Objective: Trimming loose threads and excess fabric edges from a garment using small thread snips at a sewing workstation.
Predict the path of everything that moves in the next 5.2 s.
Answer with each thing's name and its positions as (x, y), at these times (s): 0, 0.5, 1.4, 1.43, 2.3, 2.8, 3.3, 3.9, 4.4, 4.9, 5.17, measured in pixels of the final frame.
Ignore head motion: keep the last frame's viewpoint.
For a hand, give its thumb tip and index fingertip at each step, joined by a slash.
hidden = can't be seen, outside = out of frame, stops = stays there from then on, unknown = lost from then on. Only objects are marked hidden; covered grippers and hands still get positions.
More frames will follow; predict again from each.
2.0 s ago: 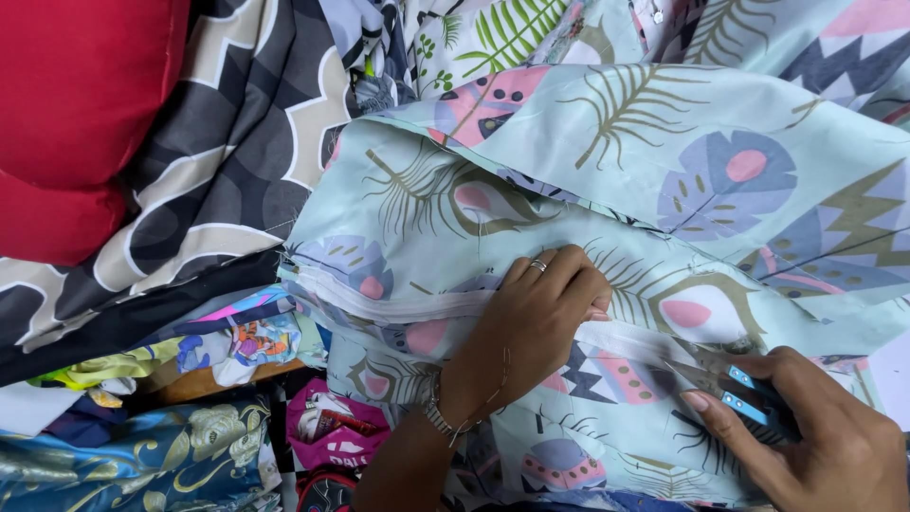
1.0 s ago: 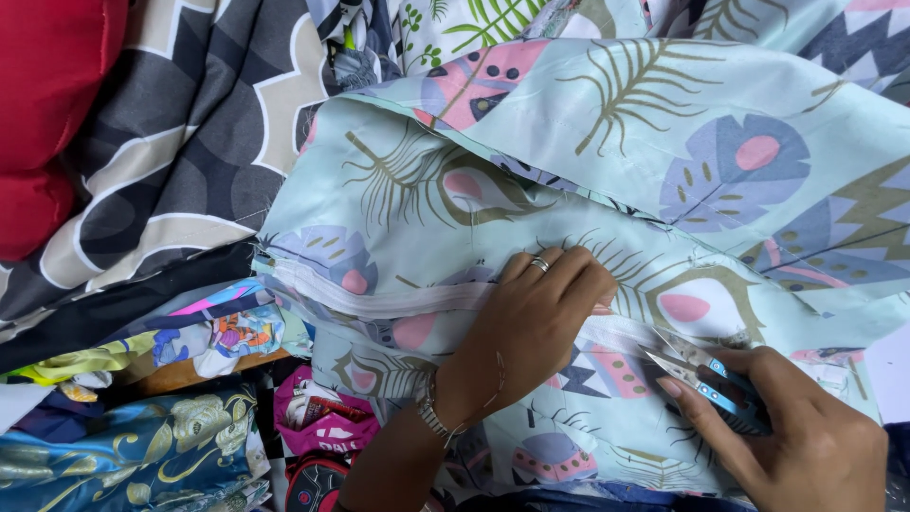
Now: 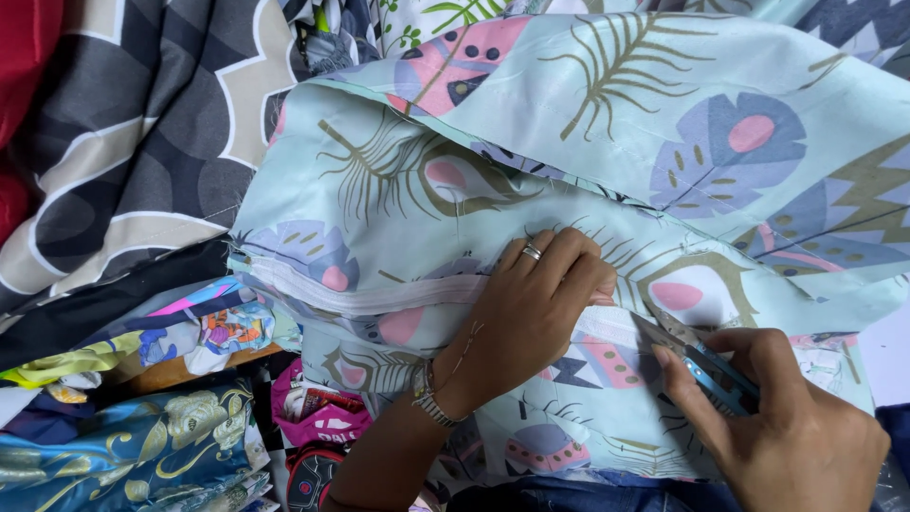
blue-handled thread snips: (697, 363) (721, 376) (772, 353) (762, 355) (720, 355) (721, 353) (718, 354) (716, 352) (860, 365) outside outside
mint feather-print zippered cover: (562, 235) (564, 232) (561, 233) (562, 233) (555, 230) (551, 231) (546, 232) (542, 234) (550, 233) (580, 254) (608, 253)
left hand: (572, 264)/(587, 294) (580, 260)/(584, 290) (641, 297)/(619, 320) (641, 292)/(617, 323) (663, 335)/(638, 352) (658, 328)/(633, 349) (657, 330)/(635, 348) (657, 331)/(634, 346) (672, 353)/(676, 349) (680, 443)/(718, 331) (723, 425)/(734, 288)
right hand: (665, 350)/(727, 344) (690, 351)/(739, 353) (747, 375)/(785, 346) (738, 378)/(783, 347) (704, 381)/(739, 342) (702, 370)/(741, 348) (700, 376)/(740, 345) (697, 367)/(739, 343) (849, 383)/(829, 337) outside outside

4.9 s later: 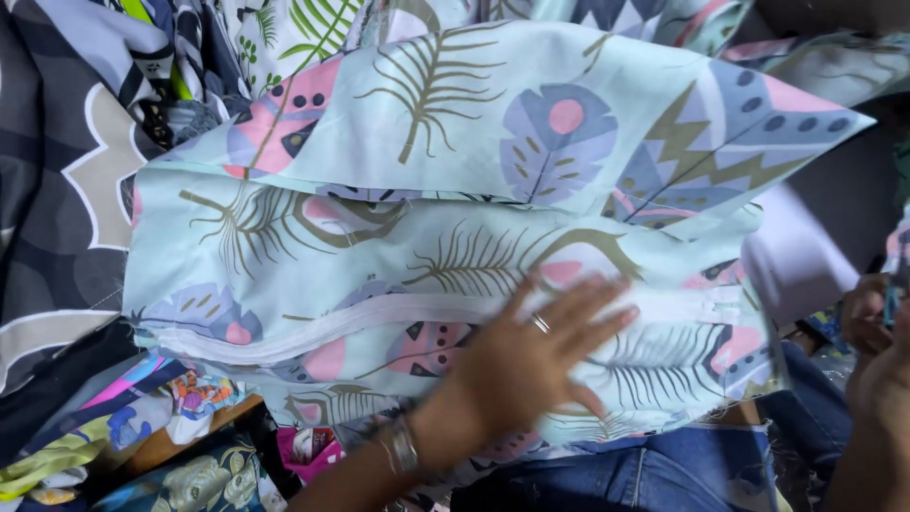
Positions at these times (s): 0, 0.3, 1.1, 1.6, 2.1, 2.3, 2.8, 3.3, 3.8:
blue-handled thread snips: (892, 302) (854, 309) (821, 382) (771, 268) outside outside (695, 287) (649, 293) (572, 324)
mint feather-print zippered cover: (469, 249) (474, 247) (522, 270) (524, 58) (543, 265) (520, 356) (534, 291) (540, 296) (543, 296)
left hand: (599, 404)/(610, 291) (607, 382)/(594, 253) (422, 54)/(418, 29) unknown
right hand: (887, 305)/(866, 313) (880, 311)/(839, 331) (736, 349)/(770, 359) (835, 7)/outside unknown

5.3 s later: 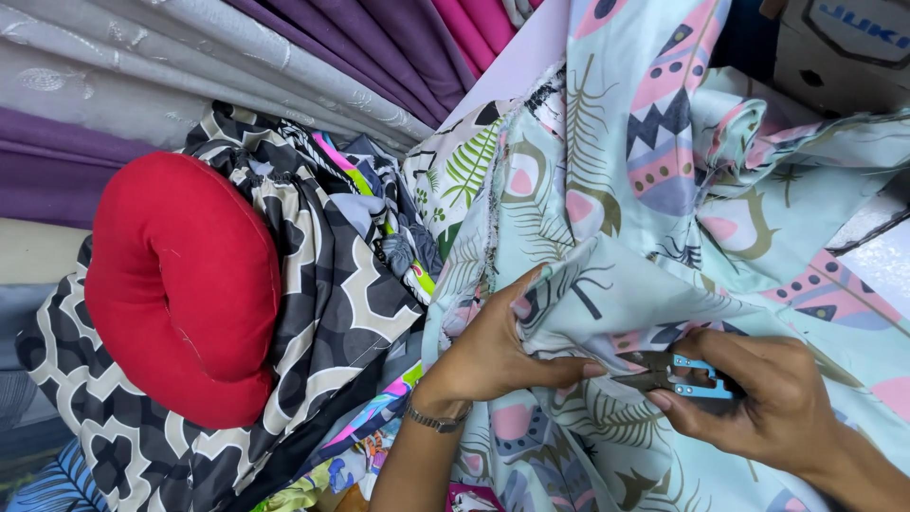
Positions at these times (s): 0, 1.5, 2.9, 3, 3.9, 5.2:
blue-handled thread snips: (675, 375) (681, 365) (663, 361) (663, 361) (663, 357) (685, 328)
mint feather-print zippered cover: (633, 391) (633, 394) (629, 398) (630, 398) (627, 399) (595, 350)
left hand: (598, 371)/(599, 271) (613, 356)/(605, 295) (575, 353)/(542, 252) (575, 352)/(544, 251) (577, 358)/(544, 253) (458, 249)/(451, 240)
right hand: (657, 399)/(683, 354) (666, 371)/(678, 359) (642, 377)/(655, 353) (644, 375)/(655, 352) (644, 369)/(658, 350) (672, 335)/(671, 320)

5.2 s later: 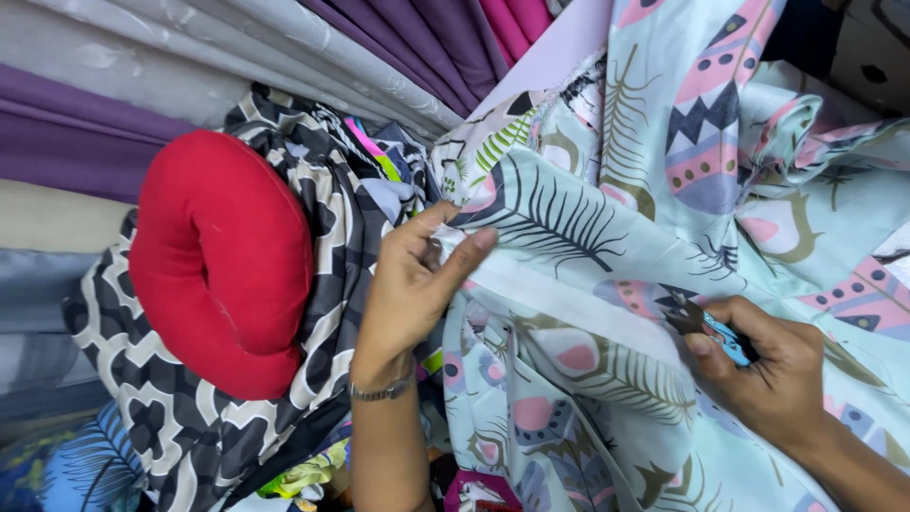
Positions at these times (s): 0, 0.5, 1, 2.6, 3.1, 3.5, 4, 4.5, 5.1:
blue-handled thread snips: (714, 331) (702, 348) (742, 241) hidden hidden hidden (811, 359) outside outside
mint feather-print zippered cover: (619, 348) (622, 350) (571, 347) hidden hidden outside stops
mint feather-print zippered cover: (690, 128) (690, 128) (690, 128) (690, 128) (690, 128) (671, 110) (636, 217) (616, 417) (679, 347)
left hand: (488, 239)/(481, 229) (537, 307)/(529, 265) (369, 255)/(358, 301) unknown
right hand: (700, 337)/(699, 323) (682, 362)/(706, 322) (737, 265)/(746, 219) unknown

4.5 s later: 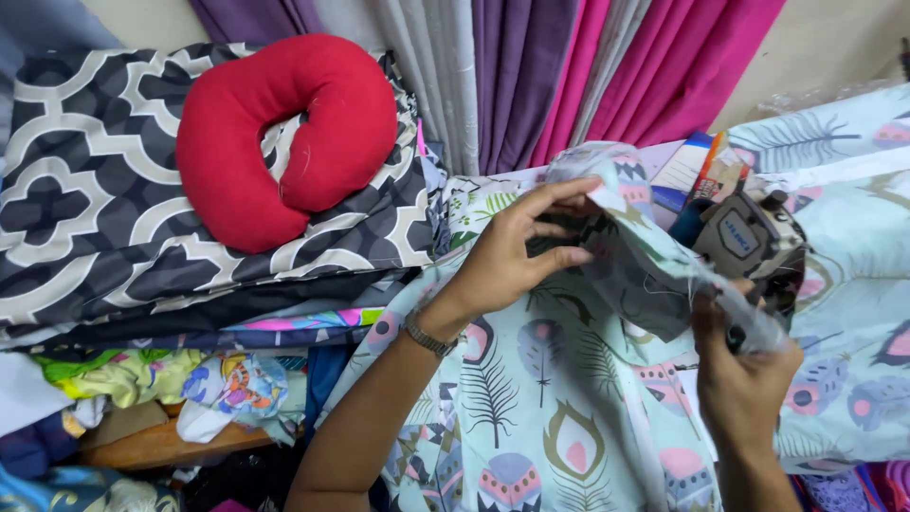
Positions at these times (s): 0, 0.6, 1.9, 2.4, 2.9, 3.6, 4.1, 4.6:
blue-handled thread snips: (737, 327) (844, 404) hidden (797, 291) (798, 305) (691, 366) (585, 151) (673, 124)
mint feather-print zippered cover: (647, 249) (621, 303) (732, 283) (581, 371) (621, 336) (591, 364) (544, 317) (547, 311)
white and red paper cup: hidden hidden hidden (590, 168) (590, 168) (590, 168) (575, 163) (638, 141)
left hand: (594, 254)/(599, 188) (679, 324)/(675, 320) (470, 58)/(447, 15) (463, 291)/(449, 218) (674, 288)/(669, 289) (660, 318)/(658, 318) (571, 308)/(576, 290) (565, 325)/(565, 308)
right hand: (708, 294)/(707, 297) (804, 392)/(768, 380) unknown

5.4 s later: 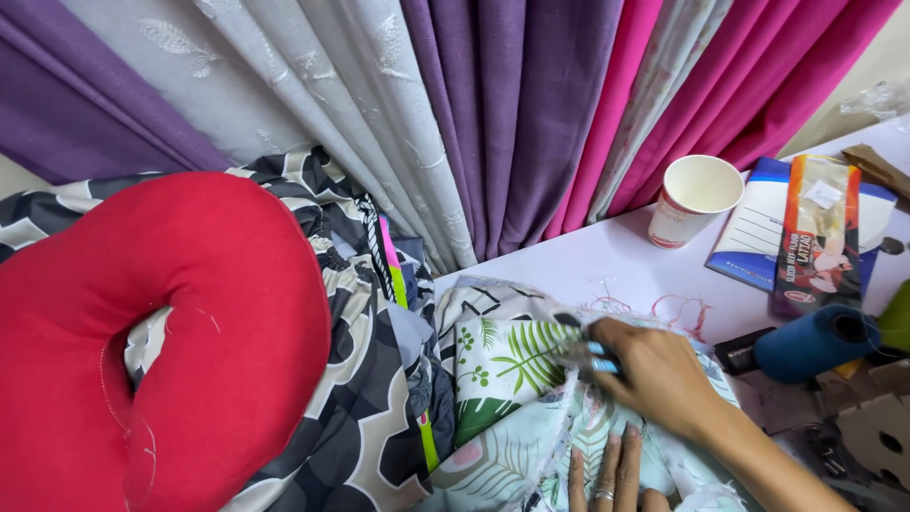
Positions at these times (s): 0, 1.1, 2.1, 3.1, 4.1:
blue-handled thread snips: (590, 356) (742, 412) outside outside outside
mint feather-print zippered cover: (626, 498) outside outside outside outside
left hand: (651, 483)/(647, 509) outside/(681, 507) outside outside outside
right hand: (594, 370)/(598, 349) (711, 415)/(739, 426) outside outside outside

